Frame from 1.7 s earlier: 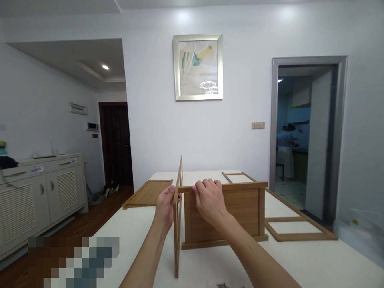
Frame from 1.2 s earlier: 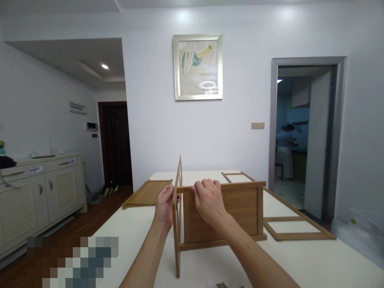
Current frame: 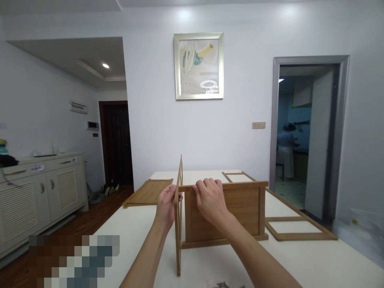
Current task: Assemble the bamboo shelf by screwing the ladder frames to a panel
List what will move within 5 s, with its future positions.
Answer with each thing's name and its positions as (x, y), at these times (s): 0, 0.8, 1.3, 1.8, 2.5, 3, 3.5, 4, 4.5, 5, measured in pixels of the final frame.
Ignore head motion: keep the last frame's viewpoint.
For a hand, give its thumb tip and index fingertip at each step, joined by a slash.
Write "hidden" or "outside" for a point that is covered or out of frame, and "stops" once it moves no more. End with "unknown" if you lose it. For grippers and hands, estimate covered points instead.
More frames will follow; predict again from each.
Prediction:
left hand: (176, 184)/(178, 188) (177, 186)/(176, 185) (176, 186)/(176, 188) (177, 187)/(175, 186) (176, 186)/(177, 188) (177, 187)/(175, 186) (176, 186)/(177, 187) (177, 186)/(177, 187) (177, 187)/(176, 187) (185, 202)/(186, 210)

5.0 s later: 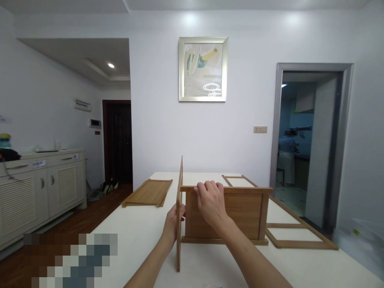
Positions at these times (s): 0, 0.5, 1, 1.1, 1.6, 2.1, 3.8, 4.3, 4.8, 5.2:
bamboo shelf panel: (226, 215) (224, 214) (225, 213) (226, 213) (220, 208) (219, 208) (223, 211) stops
left hand: (185, 204)/(186, 212) (193, 225)/(187, 223) (191, 234)/(186, 229) stops
right hand: (198, 187)/(199, 191) (198, 187)/(200, 190) (208, 204)/(201, 190) (216, 216)/(206, 202) (237, 223)/(232, 212) (247, 215)/(251, 206) (257, 225)/(255, 219) (259, 227)/(257, 218) stops

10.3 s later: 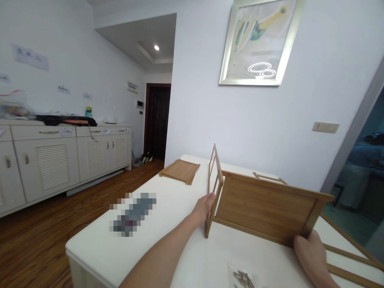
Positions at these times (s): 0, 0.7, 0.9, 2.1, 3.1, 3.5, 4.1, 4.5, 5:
bamboo ladder frame: (214, 186) (215, 191) (216, 192) (217, 191) (218, 196) (220, 196) (219, 196) (216, 196) (216, 197)
bamboo shelf panel: (266, 208) (259, 210) (259, 210) (255, 211) (271, 213) (272, 214) (274, 216) (271, 216) (270, 217)
left hand: (214, 192)/(214, 206) (214, 193)/(215, 209) (215, 194)/(217, 210) (218, 193)/(218, 196) (218, 191)/(219, 195) (216, 173)/(215, 173) (219, 176)/(218, 175) (217, 174)/(216, 176) (217, 176)/(218, 178)
right hand: (296, 236)/(295, 227) (301, 238)/(298, 227) (302, 239)/(299, 227) (303, 240)/(300, 229) (229, 177)/(225, 172) (232, 175)/(225, 174) (228, 178)/(223, 178) (226, 179)/(221, 174) (225, 178)/(219, 178)

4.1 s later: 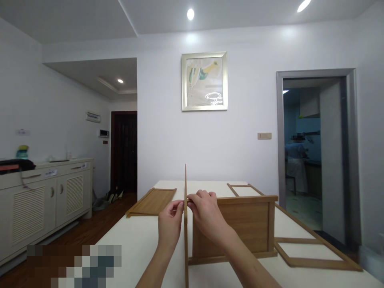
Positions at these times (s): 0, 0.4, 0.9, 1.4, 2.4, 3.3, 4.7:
left hand: (184, 201)/(184, 200) (180, 200)/(182, 202) (180, 202)/(182, 205) (180, 198)/(181, 205) (179, 201)/(180, 205) (179, 203)/(180, 205) (190, 237)/(188, 243)
right hand: (192, 201)/(188, 203) (190, 202)/(184, 199) (189, 203)/(183, 204) (190, 203)/(183, 204) (190, 203)/(183, 205) (190, 204)/(184, 206) (232, 210)/(231, 193)

